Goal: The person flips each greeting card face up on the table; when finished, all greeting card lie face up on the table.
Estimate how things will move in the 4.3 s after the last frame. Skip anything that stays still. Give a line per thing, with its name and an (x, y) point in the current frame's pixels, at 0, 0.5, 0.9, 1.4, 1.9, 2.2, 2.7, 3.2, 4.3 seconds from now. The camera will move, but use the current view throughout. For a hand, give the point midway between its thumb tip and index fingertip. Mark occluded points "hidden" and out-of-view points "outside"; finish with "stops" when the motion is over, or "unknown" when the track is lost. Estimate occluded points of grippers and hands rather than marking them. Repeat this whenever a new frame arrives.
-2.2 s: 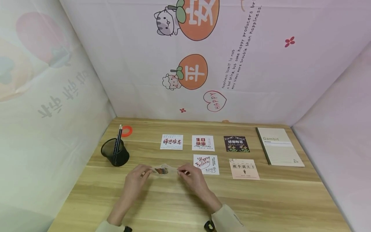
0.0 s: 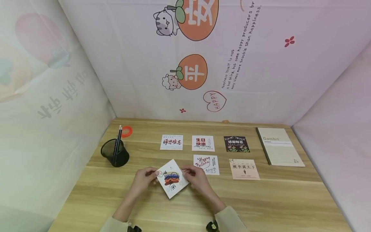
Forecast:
white birthday card with colorful cake: (172, 179) (170, 172) (171, 169) (168, 166) stops
right hand: (187, 172) (187, 170) (189, 165) (185, 161) (185, 160) (184, 160) (184, 160) stops

